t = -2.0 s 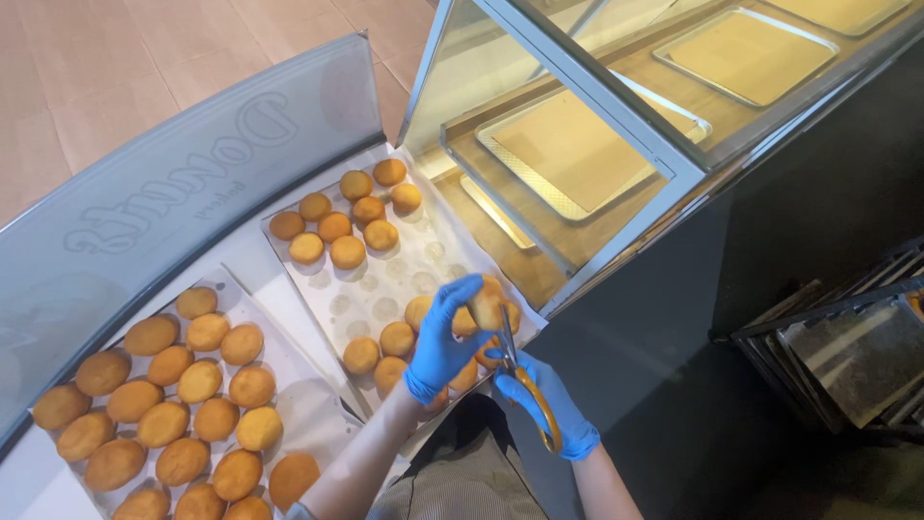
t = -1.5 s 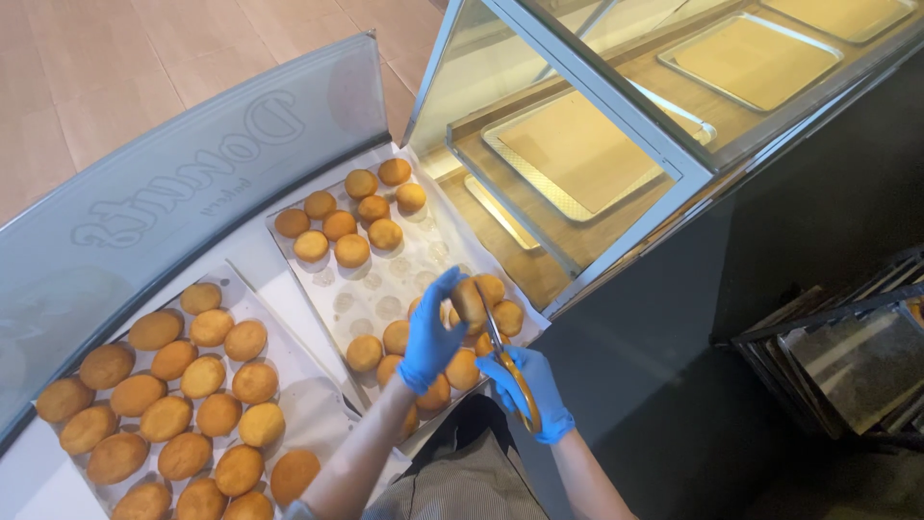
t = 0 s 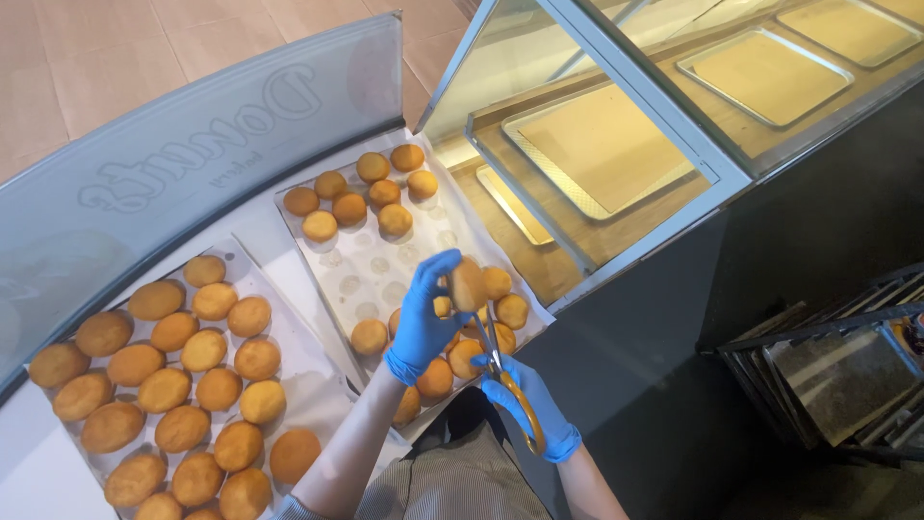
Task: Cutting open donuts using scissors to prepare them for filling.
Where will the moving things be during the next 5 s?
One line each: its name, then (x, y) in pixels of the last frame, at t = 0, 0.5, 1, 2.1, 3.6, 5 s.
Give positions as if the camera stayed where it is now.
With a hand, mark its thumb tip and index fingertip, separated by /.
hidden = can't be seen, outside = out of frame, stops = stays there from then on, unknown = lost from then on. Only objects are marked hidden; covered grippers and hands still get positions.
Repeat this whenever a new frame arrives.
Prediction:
gold-handled scissors: (498, 373) (477, 369) (456, 366) (548, 362) (515, 343) (537, 329)
round golden donut: (466, 285) (442, 306) (413, 305) (373, 300) stops
round golden donut: (394, 220) (394, 220) (394, 220) (491, 228) (398, 285) (403, 282)
round golden donut: (422, 183) (422, 183) (422, 183) (422, 183) (422, 183) (501, 270)
left hand: (469, 305)/(455, 258) (446, 329)/(429, 281) (412, 320)/(399, 281) (493, 257)/(473, 211) (402, 274)/(407, 261) (514, 306)/(494, 251)
right hand: (483, 384)/(474, 366) (448, 385)/(459, 357) (430, 374)/(441, 369) (530, 373)/(524, 355) (498, 350)/(503, 360) (519, 335)/(501, 315)

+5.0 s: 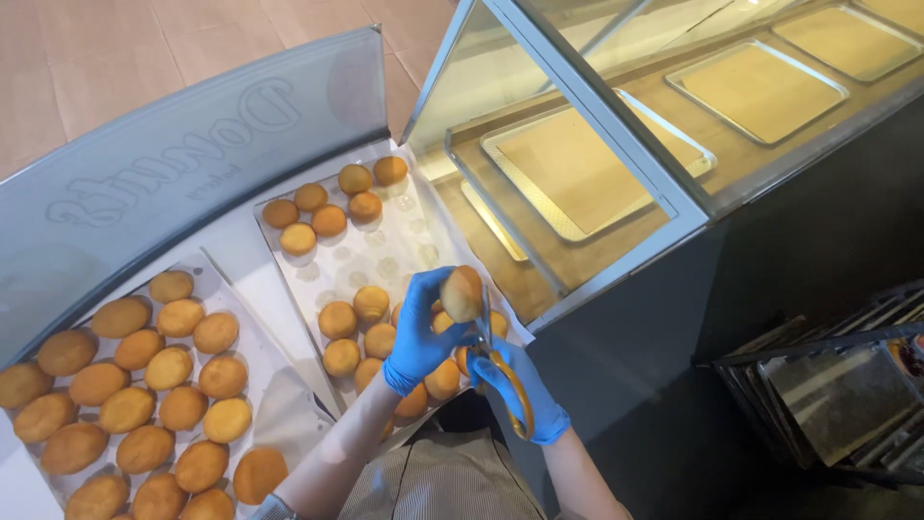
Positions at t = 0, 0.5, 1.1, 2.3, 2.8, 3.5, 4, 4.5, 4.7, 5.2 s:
gold-handled scissors: (492, 357) (469, 339) (505, 352) (490, 342) (498, 337) (512, 348) (526, 358) (500, 343) (492, 329) (503, 329)
round golden donut: (462, 293) (435, 276) (411, 275) stops
round golden donut: (297, 238) (297, 238) (313, 239) (464, 285) (467, 277) (465, 265) stops
round golden donut: (365, 207) (365, 207) (365, 207) (365, 207) (365, 207) (452, 235) (502, 253) (478, 278) (466, 276) (446, 242)
left hand: (474, 331)/(454, 275) (425, 288)/(418, 236) (317, 248)/(290, 219) (472, 308)/(454, 258) (457, 271)/(453, 253) (463, 258)/(442, 219) (509, 282)/(491, 229) (485, 303)/(443, 238) (463, 294)/(432, 227) (379, 219)/(353, 199)
right hand: (472, 364)/(458, 340) (463, 338)/(454, 352) (494, 357)/(491, 370) (468, 348)/(473, 343) (476, 338)/(485, 345) (495, 357)/(492, 342) (506, 368)/(496, 347) (482, 351)/(483, 346) (477, 335)/(475, 350) (487, 331)/(493, 346)

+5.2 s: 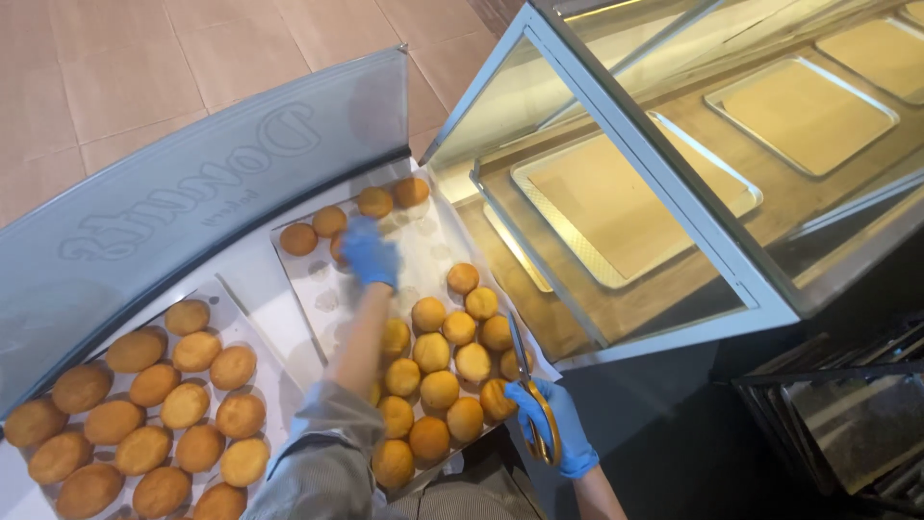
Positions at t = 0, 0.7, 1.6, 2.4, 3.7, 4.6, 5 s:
gold-handled scissors: (527, 384) (506, 400) (500, 403) (516, 371) (502, 415) (499, 393) (513, 391)
round golden donut: (341, 248) (439, 283) (466, 335) (398, 287) stops
round golden donut: (299, 238) (299, 238) (299, 238) hidden (479, 360) (344, 321) (344, 321)
left hand: (391, 242)/(364, 222) (453, 309)/(424, 258) (469, 351)/(435, 296) (327, 238)/(309, 229) (493, 388)/(469, 334) (349, 254)/(321, 232) (336, 223)/(316, 216)
right hand: (510, 387)/(515, 402) (488, 419)/(480, 391) (473, 420)/(473, 395) (503, 374)/(505, 387) (476, 435)/(484, 418) (479, 406)/(488, 418) (494, 400)/(499, 411)

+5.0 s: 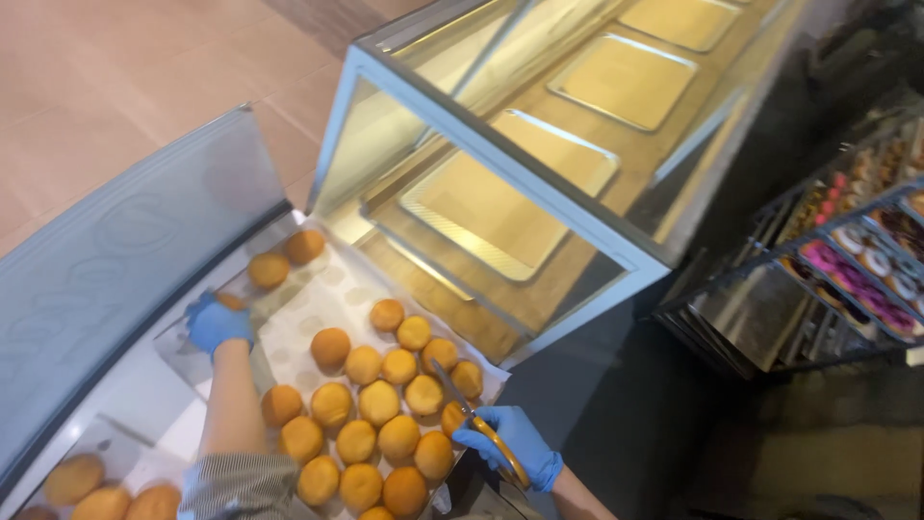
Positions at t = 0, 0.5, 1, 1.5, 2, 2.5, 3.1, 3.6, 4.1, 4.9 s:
gold-handled scissors: (472, 417) (471, 444) (495, 463) (444, 438) (437, 408) (442, 378) (448, 447) (450, 457) (450, 405) (436, 394)
round golden donut: (231, 302) (375, 352) (447, 419) (383, 390) (286, 369) stops
round golden donut: (269, 269) (269, 269) (269, 269) (269, 269) (269, 269) (270, 278) (387, 380) (407, 399) (309, 309) (293, 326)
round golden donut: (305, 247) (305, 247) (305, 247) (305, 247) (305, 247) (305, 247) (305, 247) (305, 247) (305, 247) (340, 295)
left hand: (239, 301)/(213, 301) (407, 371)/(359, 321) (460, 421)/(446, 389) (402, 405)/(332, 357) (306, 344)/(295, 325) (287, 291)/(260, 266) (402, 386)/(361, 351) (411, 407)/(367, 362) (322, 291)/(297, 280) (361, 317)/(325, 279)
right hand: (457, 434)/(465, 442) (457, 478)/(445, 450) (472, 489)/(452, 451) (419, 457)/(423, 462) (419, 426)/(436, 431) (427, 398)/(424, 390) (425, 478)/(409, 439) (430, 463)/(421, 452) (432, 416)/(442, 426) (425, 422)/(407, 397)

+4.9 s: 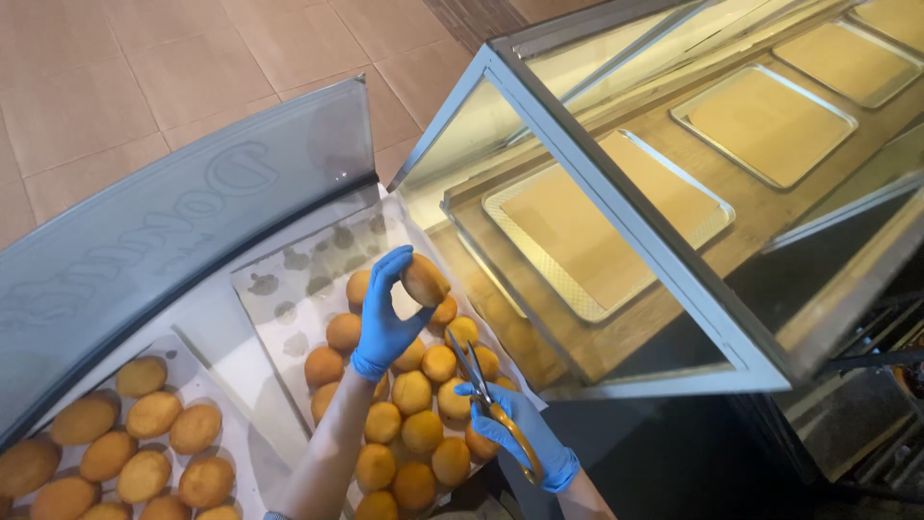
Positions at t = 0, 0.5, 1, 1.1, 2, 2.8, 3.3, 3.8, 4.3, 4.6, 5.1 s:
gold-handled scissors: (487, 402) (504, 452) (487, 425) (489, 423) (377, 454) outside outside (476, 518) outside outside outside
round golden donut: (423, 280) (478, 393) (437, 342) (417, 298) (405, 300) stops
round golden donut: (141, 377) (141, 377) (141, 377) (141, 377) (146, 350) (214, 463) (369, 477) (418, 322) (415, 306) stops
round golden donut: (206, 481) (206, 481) (206, 481) (206, 481) (206, 481) (206, 481) (206, 481) (206, 481) (199, 462) (223, 431) (374, 420)
left hand: (432, 304)/(411, 260) (489, 436)/(471, 367) (435, 359)/(422, 305) (412, 310)/(405, 268) (177, 342)/(138, 338) (269, 463)/(211, 423) (389, 477)/(325, 425) (417, 316)/(418, 301) (261, 483)/(227, 455) (249, 439)/(209, 405) (385, 442)/(374, 385)
right hand: (471, 426)/(457, 395) (486, 474)/(476, 433) (470, 429)/(478, 454) (473, 430)/(475, 447) (362, 472)/(363, 467) outside/(304, 510) outside outside outside outside outside

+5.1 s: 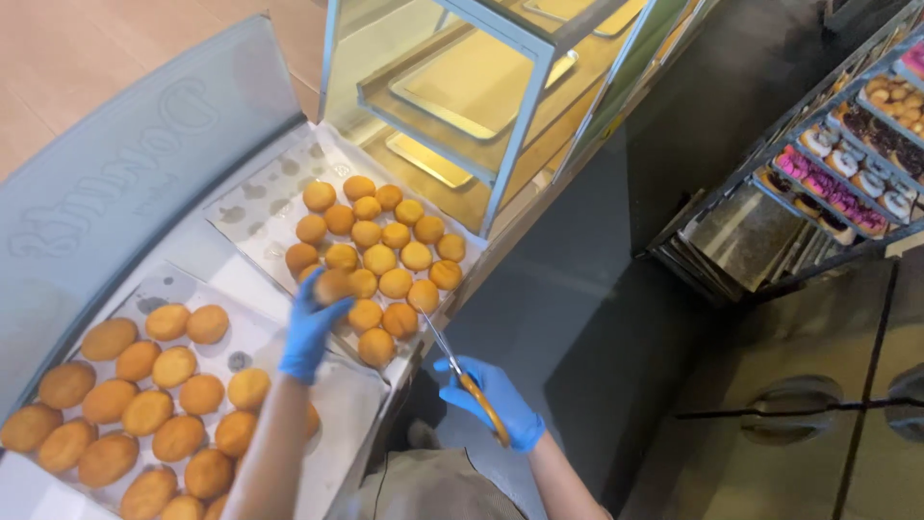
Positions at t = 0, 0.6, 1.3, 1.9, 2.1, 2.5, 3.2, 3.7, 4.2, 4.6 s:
gold-handled scissors: (461, 374) (413, 363) (344, 391) (390, 370) (395, 363) (374, 376) (376, 378) (366, 361) (382, 350) (366, 351)
round golden donut: (333, 287) (321, 273) (300, 357) (304, 299) (326, 298) (333, 294) stops
round golden donut: (248, 389) (248, 389) (248, 389) (248, 389) (248, 389) (212, 420) (305, 333) (315, 326) (300, 271) (300, 271)
round golden donut: (208, 324) (208, 324) (208, 324) (208, 324) (208, 324) (208, 324) (208, 324) (208, 324) (208, 324) (197, 352)
left hand: (349, 305)/(328, 270) (362, 294)/(306, 241) (326, 369)/(276, 338) (311, 319)/(299, 283) (332, 321)/(319, 291) (241, 418)/(207, 400) (341, 350)/(296, 314) (334, 342)/(298, 310) (246, 306)/(223, 288) (218, 356)/(199, 338)
right hand: (442, 397)/(438, 375) (394, 386)/(381, 357) (322, 415)/(322, 399) (373, 389)/(389, 389) (383, 387)/(394, 385) (362, 395)/(369, 394) (358, 402)/(345, 383) (343, 378)/(356, 380) (368, 369)/(376, 369) (351, 364)/(366, 369)

